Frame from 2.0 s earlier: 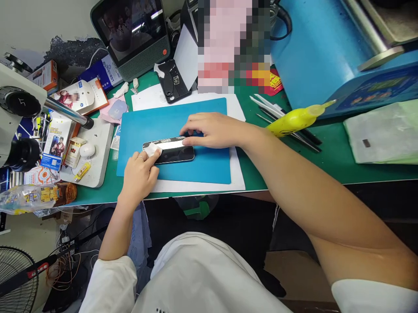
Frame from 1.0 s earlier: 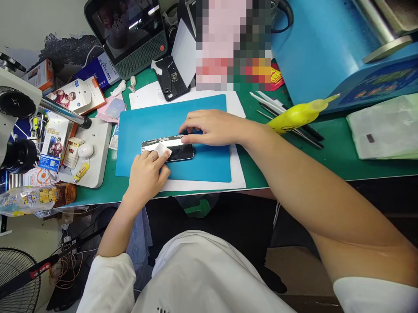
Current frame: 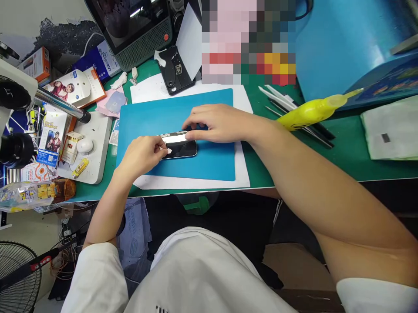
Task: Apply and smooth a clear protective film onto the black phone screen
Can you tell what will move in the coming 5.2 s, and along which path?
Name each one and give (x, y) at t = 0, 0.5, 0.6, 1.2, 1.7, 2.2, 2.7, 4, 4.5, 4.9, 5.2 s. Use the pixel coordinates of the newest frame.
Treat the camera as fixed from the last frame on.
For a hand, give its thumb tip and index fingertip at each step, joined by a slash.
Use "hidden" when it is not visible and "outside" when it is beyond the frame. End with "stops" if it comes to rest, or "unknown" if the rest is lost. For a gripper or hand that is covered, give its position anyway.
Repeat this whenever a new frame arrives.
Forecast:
small white cleaning wipe: (168, 150) (167, 147) (169, 150) (169, 146) (166, 151) (184, 140) (193, 138) (169, 153) (174, 152) (190, 151) (198, 149)
left hand: (162, 150)/(163, 153) (162, 150)/(163, 152) (164, 150)/(164, 153) (163, 148)/(163, 153) (163, 150)/(161, 155) (177, 141)/(178, 147) (187, 140)/(186, 147) (165, 155)/(163, 159) (170, 153)/(169, 157) (184, 150)/(185, 155) (192, 148)/(191, 152)
right hand: (183, 137)/(182, 135) (183, 136)/(181, 135) (183, 137)/(182, 135) (182, 136)/(182, 134) (182, 136)/(182, 133) (183, 129)/(183, 134) (183, 129)/(185, 135) (183, 138)/(183, 132) (182, 131)/(182, 133) (182, 127)/(183, 133) (183, 124)/(183, 131)

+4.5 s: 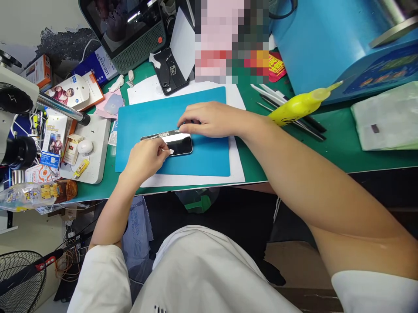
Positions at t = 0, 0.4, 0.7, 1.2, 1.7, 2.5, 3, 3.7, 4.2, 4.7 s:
small white cleaning wipe: (170, 151) (185, 150) (193, 147) (190, 131) (172, 142) (145, 158) (159, 155) (165, 148) (147, 150) (143, 157)
left hand: (166, 152)/(165, 156) (179, 149)/(180, 154) (187, 146)/(186, 150) (183, 131)/(183, 139) (174, 130)/(172, 134) (144, 157)/(142, 162) (156, 155)/(153, 161) (160, 149)/(159, 154) (146, 151)/(143, 156) (142, 158)/(139, 163)
right hand: (176, 130)/(177, 132) (176, 126)/(178, 132) (177, 123)/(178, 130) (179, 116)/(175, 123) (179, 120)/(175, 124) (179, 134)/(179, 131) (178, 135)/(178, 131) (179, 132)/(178, 132) stops

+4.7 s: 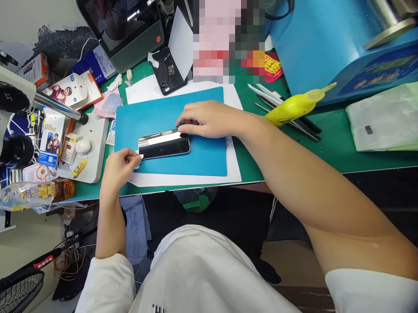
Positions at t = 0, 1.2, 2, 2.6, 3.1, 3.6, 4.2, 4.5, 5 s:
small white cleaning wipe: (141, 156) (178, 136) (164, 136) (155, 137) (132, 150) (132, 155) (130, 142) (131, 145) (133, 151)
left hand: (140, 157)/(137, 162) (171, 137)/(171, 141) (169, 127)/(170, 130) (165, 147)/(159, 136) (141, 163)/(142, 155) (136, 161)/(138, 164) (146, 162)/(143, 148) (153, 164)/(145, 139) (155, 166)/(153, 134)
right hand: (177, 131)/(177, 132) (177, 127)/(176, 130) (175, 117)/(174, 127) (174, 123)/(172, 128) (173, 127)/(170, 120) (173, 137)/(171, 131) (173, 137)/(171, 132) (170, 156)/(165, 131) (174, 156)/(161, 135)

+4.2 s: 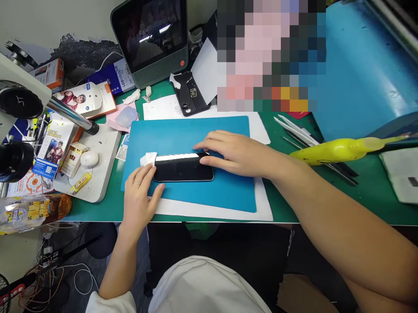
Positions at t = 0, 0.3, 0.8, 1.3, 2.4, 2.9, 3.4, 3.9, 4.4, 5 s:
small white cleaning wipe: (148, 159) (149, 163) (151, 170) (151, 170) (151, 170) (151, 170) (151, 170) (151, 170) (151, 170) hidden
clear black-edged screen protector: (184, 168) (184, 168) (187, 168) (187, 163) (176, 168) (175, 171) (175, 171) (175, 170) (175, 170) (218, 125)
left hand: (161, 183)/(160, 166) (169, 186)/(163, 157) (171, 188)/(171, 152) (171, 185)/(164, 158) (173, 191)/(163, 160) (175, 195)/(160, 164) (175, 194)/(161, 163) (174, 195)/(161, 164) (174, 195)/(162, 164) (169, 186)/(163, 164)
right hand: (198, 160)/(190, 152) (194, 181)/(184, 151) (194, 179)/(181, 154) (199, 176)/(183, 147) (169, 184)/(158, 161) (168, 189)/(158, 163) (168, 188)/(158, 163) (168, 189)/(159, 164) (169, 193)/(158, 164) (214, 159)/(221, 90)

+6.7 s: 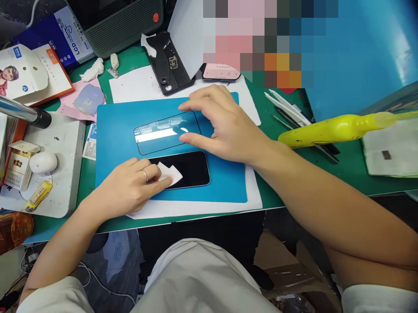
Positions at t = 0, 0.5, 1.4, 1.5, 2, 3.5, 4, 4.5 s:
small white cleaning wipe: (168, 175) (163, 172) (164, 183) (160, 175) (171, 174) (140, 178) (136, 189) (169, 173)
left hand: (156, 181)/(175, 181) (150, 177)/(166, 176) (162, 198)/(168, 184) (162, 193)/(165, 181) (170, 192)/(173, 176) (144, 188)/(139, 168) (151, 198)/(138, 176) (183, 183)/(173, 163)
right hand: (177, 138)/(170, 112) (186, 165)/(183, 154) (195, 135)/(216, 143) (195, 144)/(209, 153) (191, 147)/(185, 153) (190, 186)/(188, 158) (197, 185)/(186, 151) (193, 181)/(188, 148)

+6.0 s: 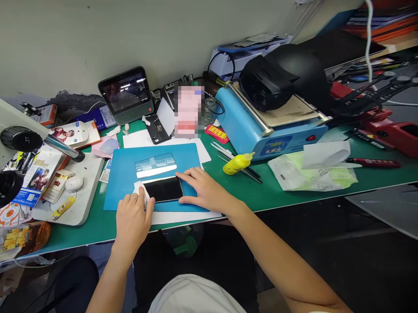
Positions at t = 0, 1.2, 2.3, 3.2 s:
small white cleaning wipe: (141, 190) (154, 188) (154, 199) (170, 187)
left hand: (150, 198)/(143, 187) (160, 197)/(157, 185) (162, 212)/(162, 198) (177, 196)/(173, 185)
right hand: (177, 200)/(173, 174) (177, 200)/(173, 174) (179, 200)/(170, 176) (187, 189)/(173, 178)

